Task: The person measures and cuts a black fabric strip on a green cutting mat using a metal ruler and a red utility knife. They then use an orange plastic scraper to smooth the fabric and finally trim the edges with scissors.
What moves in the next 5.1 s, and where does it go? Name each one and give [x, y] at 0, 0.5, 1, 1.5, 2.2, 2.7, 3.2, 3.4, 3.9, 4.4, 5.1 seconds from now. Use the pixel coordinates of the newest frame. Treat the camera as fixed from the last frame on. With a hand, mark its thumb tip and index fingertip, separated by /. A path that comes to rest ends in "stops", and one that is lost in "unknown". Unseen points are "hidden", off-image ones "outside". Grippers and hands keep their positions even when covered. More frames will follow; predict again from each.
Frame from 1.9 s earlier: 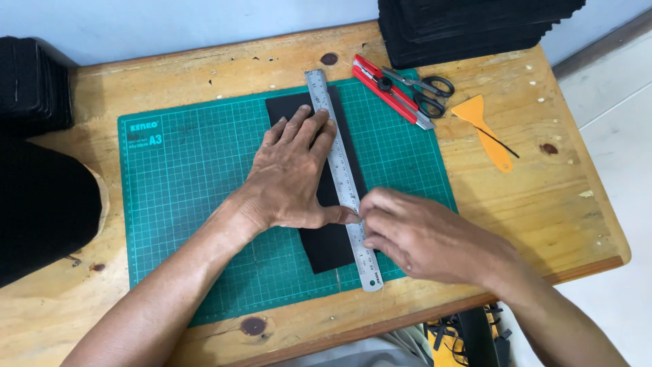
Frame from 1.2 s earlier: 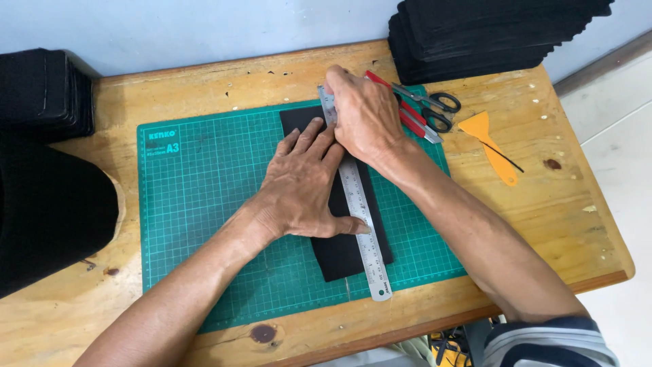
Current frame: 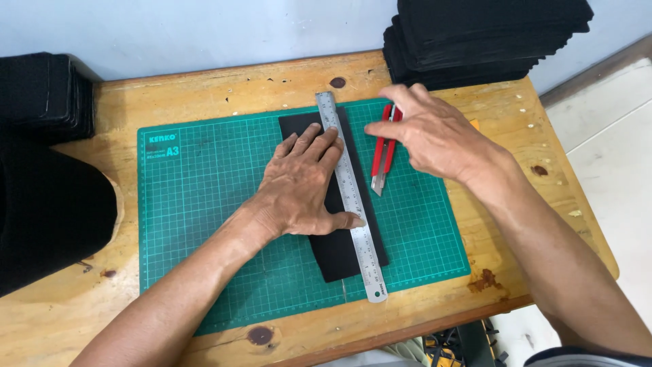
red utility knife: [385, 149] [442, 145] [369, 157] [361, 151] [358, 153] [347, 150] [354, 161] [359, 173] [371, 211] [384, 248] [401, 306]
left hand: [362, 225]/[343, 140] [363, 224]/[342, 137] [360, 227]/[342, 153] [360, 230]/[344, 149] [359, 231]/[342, 151] [357, 232]/[342, 153] [358, 231]/[342, 157] [359, 230]/[344, 150] stops
right hand: [411, 136]/[370, 130] [425, 169]/[439, 133] [357, 162]/[362, 115] [353, 165]/[354, 119] [349, 167]/[351, 117] [349, 168]/[343, 115] [356, 175]/[346, 123] [357, 190]/[350, 132] [367, 227]/[359, 167] [376, 266]/[369, 200] [398, 322]/[384, 249]

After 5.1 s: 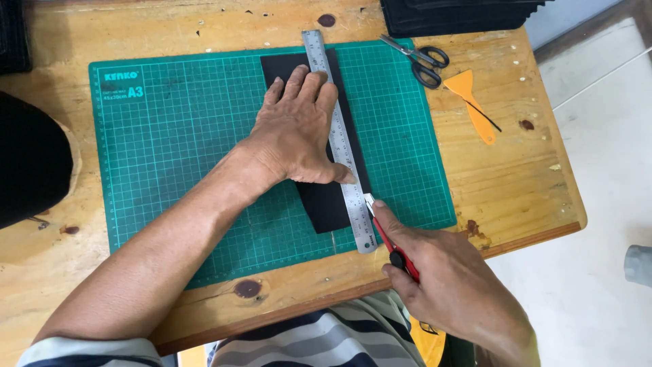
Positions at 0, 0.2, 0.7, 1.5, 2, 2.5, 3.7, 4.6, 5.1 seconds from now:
red utility knife: [395, 253] [402, 269] [427, 237] [355, 92] [350, 90] [347, 96] [371, 147] [361, 142] [362, 162]
left hand: [352, 184]/[331, 96] [352, 184]/[331, 100] [352, 182]/[331, 91] [355, 179]/[328, 103] [354, 178]/[329, 103] [353, 179]/[329, 103] [355, 178]/[328, 108] [350, 176]/[328, 111] [348, 180]/[333, 95]
right hand: [389, 270]/[376, 199] [394, 286]/[381, 216] [403, 254]/[402, 175] [346, 106]/[349, 49] [344, 106]/[342, 50] [347, 118]/[338, 61] [362, 167]/[359, 104] [353, 162]/[353, 101] [356, 183]/[350, 122]

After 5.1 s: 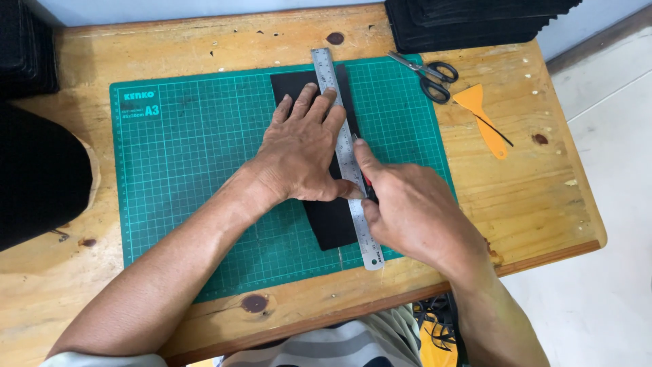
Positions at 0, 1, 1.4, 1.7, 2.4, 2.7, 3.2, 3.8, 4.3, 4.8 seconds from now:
black fabric panel: [333, 166] [333, 165] [332, 165] [332, 165] [331, 166] [328, 164] [329, 165] [329, 164] [328, 162] [316, 163]
red utility knife: [368, 183] [449, 219] [437, 168] [437, 160] stops
narrow black fabric offcut: hidden [365, 162] [365, 162] [361, 148] [503, 86] [542, 114] [508, 139] [536, 143] [563, 302] hidden
left hand: [356, 196]/[342, 112] [359, 198]/[341, 112] [359, 198]/[340, 114] [356, 198]/[339, 115] [358, 197]/[339, 111] [359, 197]/[338, 107] [360, 197]/[340, 107] [360, 197]/[340, 107] [364, 194]/[341, 105] [300, 121]/[292, 93]
right hand: [364, 201]/[358, 140] [424, 240]/[454, 166] [411, 168]/[435, 141] [350, 153]/[372, 161] [504, 89]/[517, 86] [538, 108]/[545, 109] [507, 139]/[507, 130] [534, 152]/[548, 127] [591, 281]/[593, 276] [402, 201]/[413, 167]

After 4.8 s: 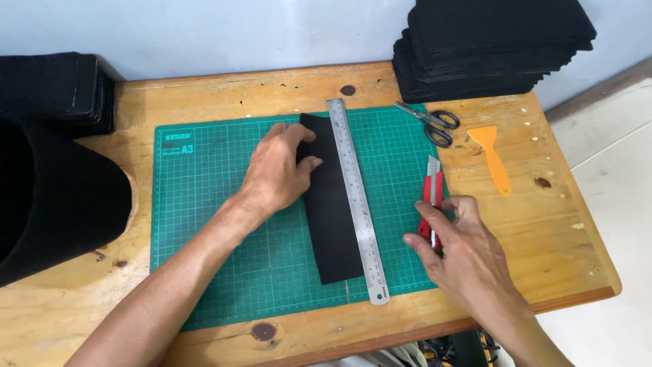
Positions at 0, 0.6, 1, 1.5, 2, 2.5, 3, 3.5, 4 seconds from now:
black fabric panel: [329, 199] [323, 192] [309, 184] [308, 184] [309, 184] [298, 190] [298, 182] [304, 205] [304, 213]
metal ruler: [356, 200] [380, 168] [377, 163] stops
orange plastic scraper: [491, 157] [491, 157] [490, 158] [489, 159] [481, 160] [511, 136] [483, 114] [332, 195] [309, 139]
left hand: [316, 162]/[311, 138] [294, 164]/[297, 132] [275, 149]/[276, 129] [273, 147]/[275, 129] [274, 149]/[276, 129] [250, 154]/[261, 140] [254, 144]/[259, 130] [315, 262]/[298, 218] [312, 271]/[298, 226]
right hand: [409, 238]/[419, 206] [382, 206]/[378, 188] [439, 141]/[421, 149] [474, 154]/[491, 147] [474, 158]/[483, 142] [519, 131]/[509, 136] [490, 130]/[481, 101] [352, 217]/[330, 196] [325, 148]/[316, 135]

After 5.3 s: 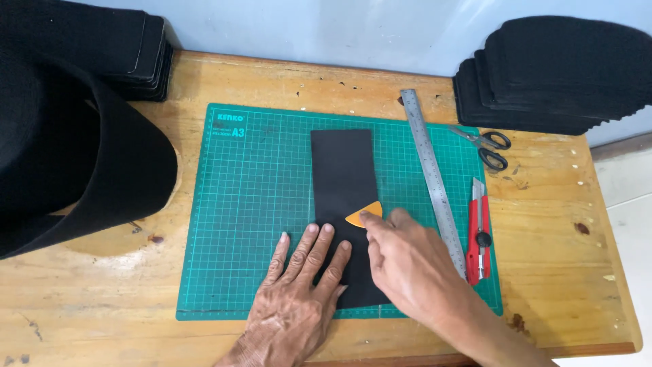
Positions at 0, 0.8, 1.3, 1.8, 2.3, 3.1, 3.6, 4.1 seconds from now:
black fabric panel: [346, 212] [343, 203] [346, 216] [336, 167] [346, 217] [313, 188] [344, 205] [339, 202]
orange plastic scraper: [366, 215] [346, 214] [308, 131] [325, 190] [342, 128] [449, 229] [389, 237] [362, 167]
left hand: [345, 284]/[348, 244] [343, 284]/[346, 244] [343, 284]/[345, 243] [340, 282]/[345, 245] [344, 284]/[343, 240] [289, 246]/[282, 201] [377, 330]/[364, 264] [378, 329]/[364, 261]
right hand: [375, 239]/[362, 213] [348, 243]/[338, 215] [322, 138]/[314, 129] [325, 215]/[319, 193] [351, 132]/[338, 127] [443, 241]/[440, 213] [393, 259]/[381, 234] [380, 172]/[366, 167]

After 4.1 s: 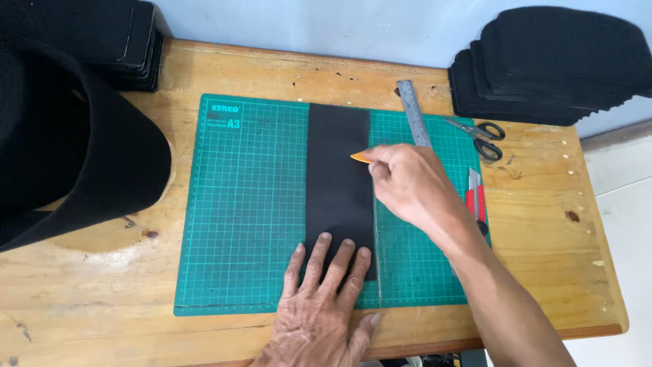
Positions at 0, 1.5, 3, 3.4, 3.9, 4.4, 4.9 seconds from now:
black fabric panel: [339, 192] [312, 195] [334, 205] [331, 204] [332, 199] [334, 207] [330, 211]
orange plastic scraper: [362, 157] [316, 168] [360, 133] [339, 151] [341, 227] [317, 126] [315, 146]
left hand: [380, 317]/[366, 250] [378, 319]/[363, 247] [393, 324]/[369, 248] [392, 328]/[368, 248] stops
right hand: [380, 161]/[365, 157] [322, 183]/[314, 167] [375, 134]/[363, 132] [348, 161]/[335, 150] [355, 249]/[335, 228] [332, 129]/[324, 130] [325, 156]/[313, 149]

